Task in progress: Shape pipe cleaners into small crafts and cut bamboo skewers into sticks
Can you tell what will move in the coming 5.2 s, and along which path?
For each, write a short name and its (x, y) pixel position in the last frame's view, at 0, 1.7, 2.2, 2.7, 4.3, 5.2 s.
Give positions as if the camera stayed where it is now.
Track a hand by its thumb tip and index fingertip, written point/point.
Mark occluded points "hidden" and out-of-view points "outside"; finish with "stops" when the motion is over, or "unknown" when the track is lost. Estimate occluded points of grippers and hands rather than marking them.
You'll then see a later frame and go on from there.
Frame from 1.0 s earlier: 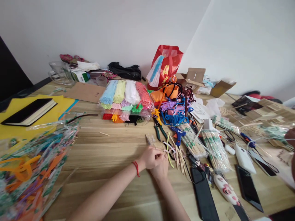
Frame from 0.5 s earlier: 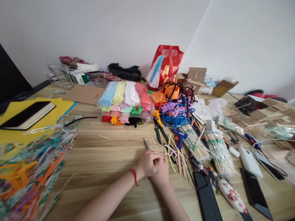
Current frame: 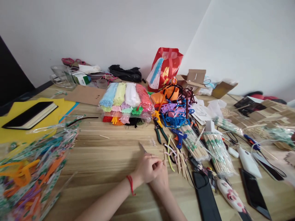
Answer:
white-handled scissors: (145, 152) hidden (145, 154) (149, 155) (149, 160) (150, 156)
left hand: (161, 163)/(165, 164) (164, 160)/(167, 164) (159, 165)/(163, 168) (165, 167)/(169, 171) (167, 175)/(167, 181) (164, 167)/(167, 174)

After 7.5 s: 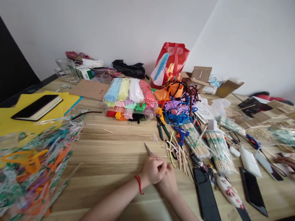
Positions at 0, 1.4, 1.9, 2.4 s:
white-handled scissors: (150, 153) (157, 148) (152, 154) (153, 154)
left hand: (167, 164)/(167, 172) (171, 160)/(171, 166) (169, 167)/(169, 175) (170, 167)/(170, 174)
right hand: (156, 171)/(154, 170) (164, 166)/(160, 167) (160, 173)/(157, 173) (159, 172)/(157, 172)

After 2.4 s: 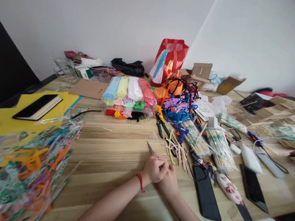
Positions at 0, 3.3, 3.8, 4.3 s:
white-handled scissors: (152, 152) (160, 146) (156, 155) (156, 156)
left hand: (168, 164)/(169, 171) (173, 162)/(172, 169) (175, 177)/(174, 177) (176, 178)/(175, 177)
right hand: (159, 169)/(156, 169) (164, 168)/(161, 165) (162, 173)/(159, 169) (160, 176)/(157, 170)

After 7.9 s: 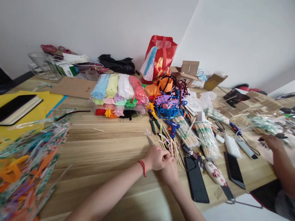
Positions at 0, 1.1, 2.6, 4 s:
white-handled scissors: (153, 144) (156, 158) (152, 156) (158, 158)
left hand: (171, 159)/(168, 161) (176, 182)/(178, 180) (106, 171)/(109, 170) (103, 170)/(107, 169)
right hand: (162, 160)/(158, 155) (164, 181)/(159, 176) (158, 165)/(154, 153) (163, 170)/(159, 156)

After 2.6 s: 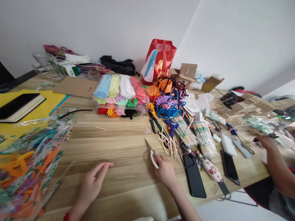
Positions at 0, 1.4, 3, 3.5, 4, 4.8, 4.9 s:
white-handled scissors: (152, 153) (157, 156) (154, 150) (153, 151) (153, 152) (153, 143) (154, 141)
left hand: (108, 166)/(111, 166) (105, 166)/(108, 166) (172, 173)/(174, 165) (172, 168)/(173, 163) (172, 169)/(172, 164) (171, 157)/(169, 156) (171, 155)/(169, 156)
right hand: (157, 162)/(153, 151) (162, 167)/(158, 154) (160, 167)/(156, 163) unknown

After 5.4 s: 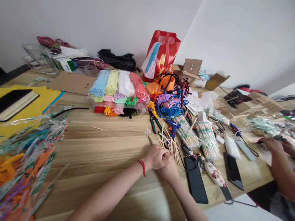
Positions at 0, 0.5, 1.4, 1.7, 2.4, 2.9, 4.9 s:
white-handled scissors: (153, 144) (153, 143) (152, 141) (151, 146) (159, 149) (153, 141) (154, 139)
small clear plastic scrap: (147, 132) (147, 132) (142, 135) stops
left hand: (170, 158)/(169, 158) (168, 171)/(173, 161) (125, 177)/(131, 177) (127, 180)/(132, 183) (132, 183)/(135, 189) (140, 165)/(143, 168) (170, 160)/(172, 155)

